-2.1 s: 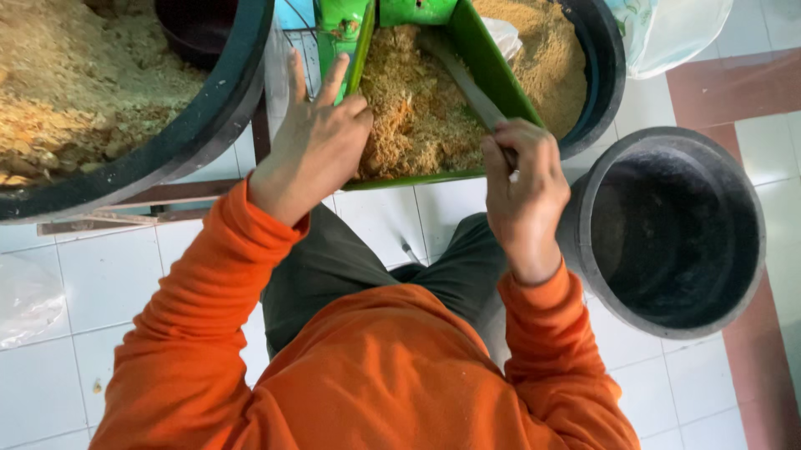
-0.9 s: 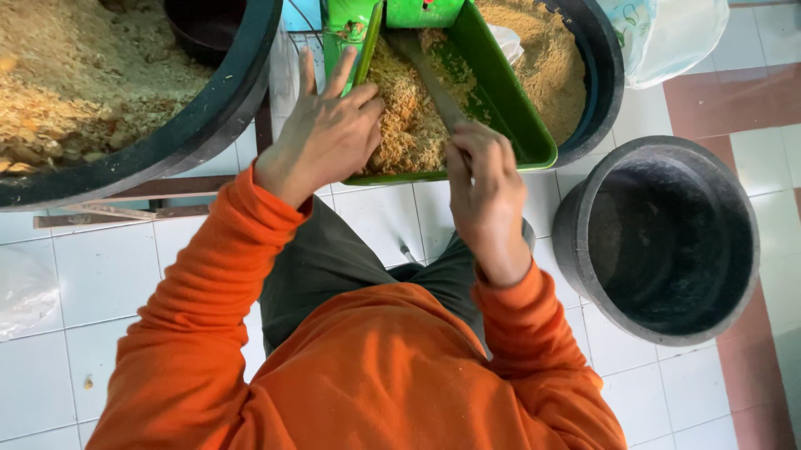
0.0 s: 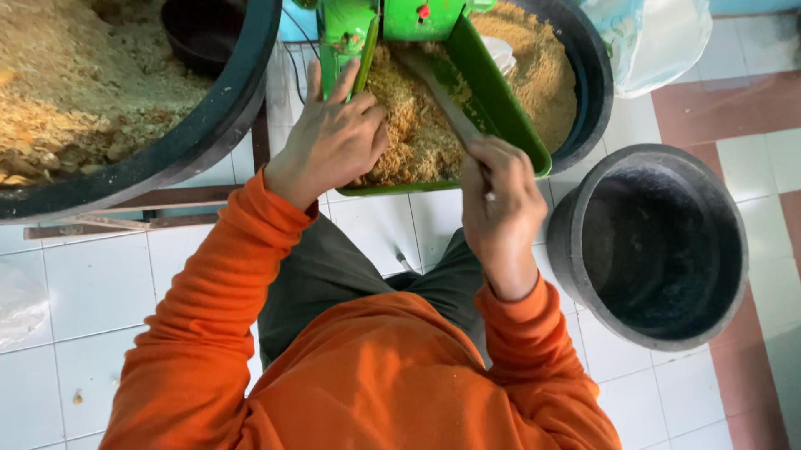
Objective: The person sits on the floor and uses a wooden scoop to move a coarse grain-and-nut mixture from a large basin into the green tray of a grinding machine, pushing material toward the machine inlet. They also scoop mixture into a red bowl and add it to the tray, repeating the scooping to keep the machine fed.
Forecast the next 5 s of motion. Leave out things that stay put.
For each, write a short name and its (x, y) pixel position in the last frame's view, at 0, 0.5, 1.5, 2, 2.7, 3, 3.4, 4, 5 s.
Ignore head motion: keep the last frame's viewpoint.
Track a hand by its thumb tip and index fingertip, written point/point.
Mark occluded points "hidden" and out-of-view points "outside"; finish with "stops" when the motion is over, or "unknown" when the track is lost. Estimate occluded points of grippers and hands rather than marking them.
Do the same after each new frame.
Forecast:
wooden spatula: (453, 114) (531, 154) (493, 130) (462, 119) (523, 154) (473, 98) (505, 143) (449, 120) (476, 109)
left hand: (383, 130)/(369, 126) (385, 128)/(382, 117) (386, 133)/(383, 117) (384, 128)/(371, 126) (384, 132)/(382, 117) (388, 126)/(383, 102) (378, 115)/(359, 122) (341, 141)/(334, 156) (380, 151)/(371, 153)
right hand: (470, 157)/(478, 150) (597, 181)/(601, 184) (528, 169)/(540, 167) (497, 143)/(505, 139) (585, 201)/(592, 201) (499, 132)/(508, 125) (555, 153)/(568, 157) (473, 159)/(485, 153) (503, 139)/(514, 134)

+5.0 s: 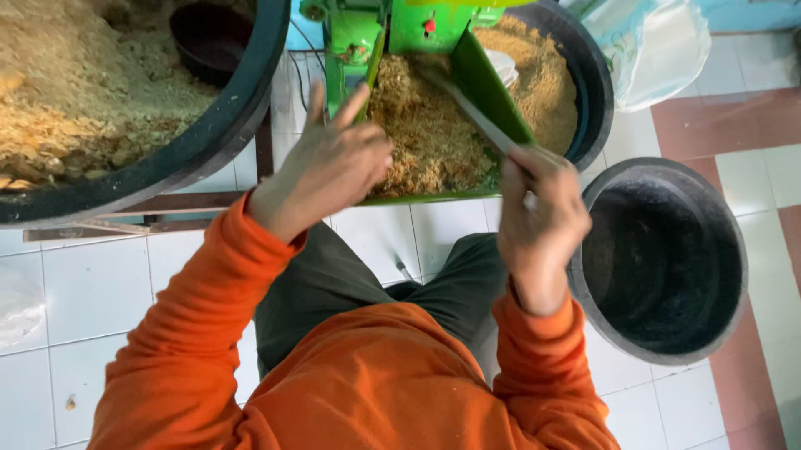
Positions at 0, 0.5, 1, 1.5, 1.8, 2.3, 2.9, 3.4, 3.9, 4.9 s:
wooden spatula: (483, 122) (452, 131) (468, 123) (489, 137) (469, 122) (505, 146) (488, 134) (500, 140) (425, 122) (636, 163)
left hand: (385, 160)/(375, 162) (369, 169)/(384, 166) (361, 159)/(362, 164) (376, 104)/(369, 116) (379, 107)/(369, 120) (382, 135)/(372, 136) (386, 149)/(386, 142) (387, 152)/(382, 147) (386, 152)/(381, 147) (427, 122)/(455, 104)
right hand: (509, 152)/(520, 147) (480, 166)/(487, 157) (502, 169)/(507, 160) (521, 186)/(531, 182) (491, 177)/(500, 170) (542, 176)/(557, 174) (530, 175)/(545, 173) (555, 182)/(563, 179) (439, 174)/(446, 162) (795, 254)/(779, 244)

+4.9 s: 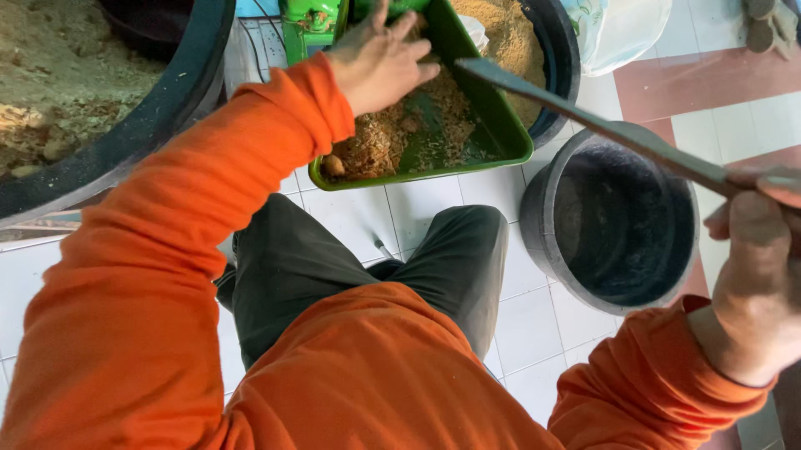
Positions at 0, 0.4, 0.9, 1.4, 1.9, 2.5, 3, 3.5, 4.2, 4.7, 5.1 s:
wooden spatula: (613, 132) (530, 127) (481, 110) (469, 95) (464, 100) (513, 137) (417, 101) (431, 98) (464, 101) (543, 186) (435, 133)
left hand: (400, 95)/(427, 75) (348, 175)/(361, 153) (333, 136)/(329, 140) (361, 106)/(348, 96) (367, 94)/(350, 91) (341, 162)/(343, 156) (375, 151)/(373, 141) (371, 137)/(364, 121) (380, 146)/(369, 138) (323, 122)/(324, 106) (332, 135)/(332, 118)
right hand: (759, 215)/(744, 206) (606, 186)/(610, 179) (513, 131)/(526, 130) (496, 145)/(511, 133) (493, 157)/(506, 148) (582, 170)/(601, 169) (439, 160)/(451, 156) (448, 144)/(458, 137) (483, 135)/(491, 133) (642, 218)/(660, 197) (461, 164)/(481, 162)

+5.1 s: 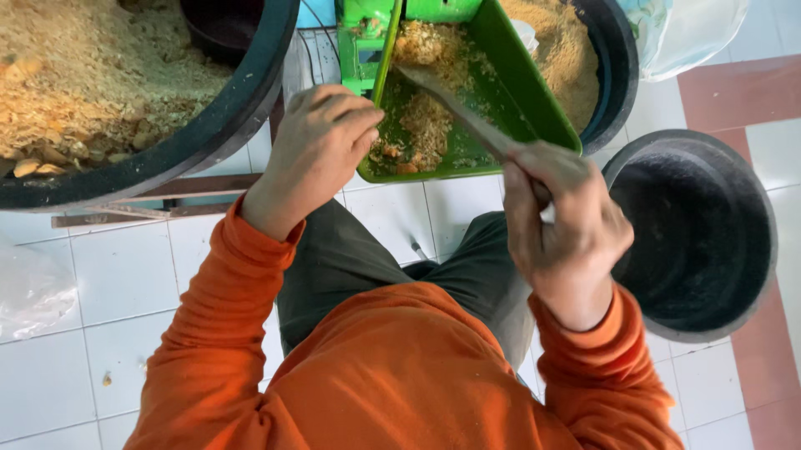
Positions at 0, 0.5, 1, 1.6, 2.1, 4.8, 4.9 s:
wooden spatula: (476, 124) (456, 96) (505, 114) (605, 154) (579, 104) (519, 152) (493, 194)
left hand: (377, 131)/(378, 114) (409, 152)/(399, 146) (417, 165)/(415, 148) (415, 58)/(415, 59) (422, 115)/(423, 109) unknown
right hand: (500, 156)/(521, 152) (474, 155)/(487, 150) (529, 133)/(545, 133) (697, 208)/(720, 205) (637, 124)/(651, 124) (608, 181)/(620, 159) (561, 204)/(576, 187)

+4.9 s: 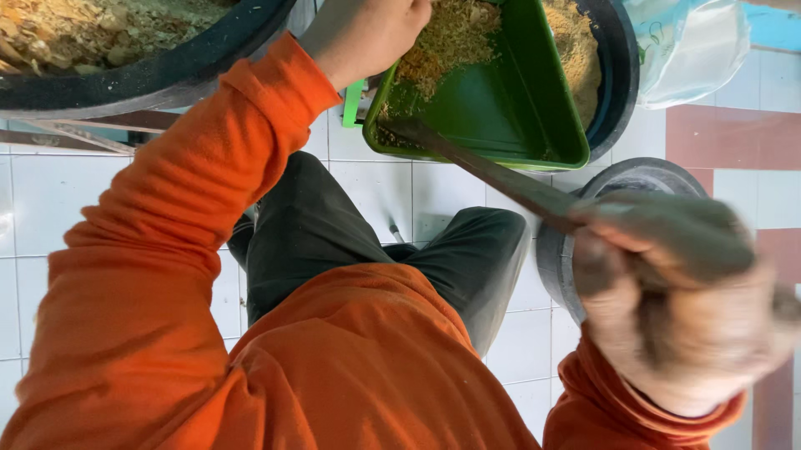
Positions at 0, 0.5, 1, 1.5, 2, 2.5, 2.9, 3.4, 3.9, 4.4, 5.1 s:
wooden spatula: (513, 184) (508, 170) (485, 94) (483, 77) (501, 93) (528, 84) (532, 84) (524, 84) (533, 116) (515, 147) (474, 74)
left hand: outside/(418, 9) outside/(404, 6) (414, 102)/(427, 86) (446, 117)/(439, 113) (441, 120)/(442, 112) (442, 122)/(447, 108) (442, 122)/(442, 113) (443, 121)/(439, 116) (442, 121)/(421, 133) stops
right hand: (581, 205)/(601, 191) (570, 202)/(586, 189) (524, 167)/(540, 162) (511, 140)/(526, 137) (512, 139)/(525, 136) (546, 148)/(560, 147) (554, 133)/(567, 131) (537, 133)/(550, 132) (577, 155)/(588, 154) (550, 187)/(567, 184) (484, 132)/(498, 127)

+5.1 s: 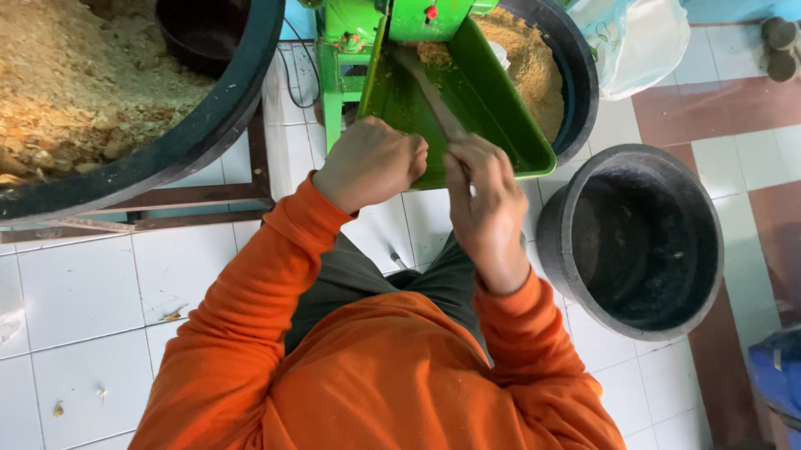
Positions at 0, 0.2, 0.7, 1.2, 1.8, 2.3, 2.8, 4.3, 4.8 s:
wooden spatula: (438, 108) (485, 123) (489, 120) (488, 134) (479, 95) (478, 99) (485, 111) (457, 90) (478, 96)
right hand: (458, 156)/(470, 150) (527, 160)/(534, 155) (520, 148)/(525, 142) (536, 168)/(543, 164) (511, 135)/(518, 133) (509, 143)/(516, 135) (519, 147)/(530, 141) (491, 136)/(500, 132) (498, 129)/(506, 123)

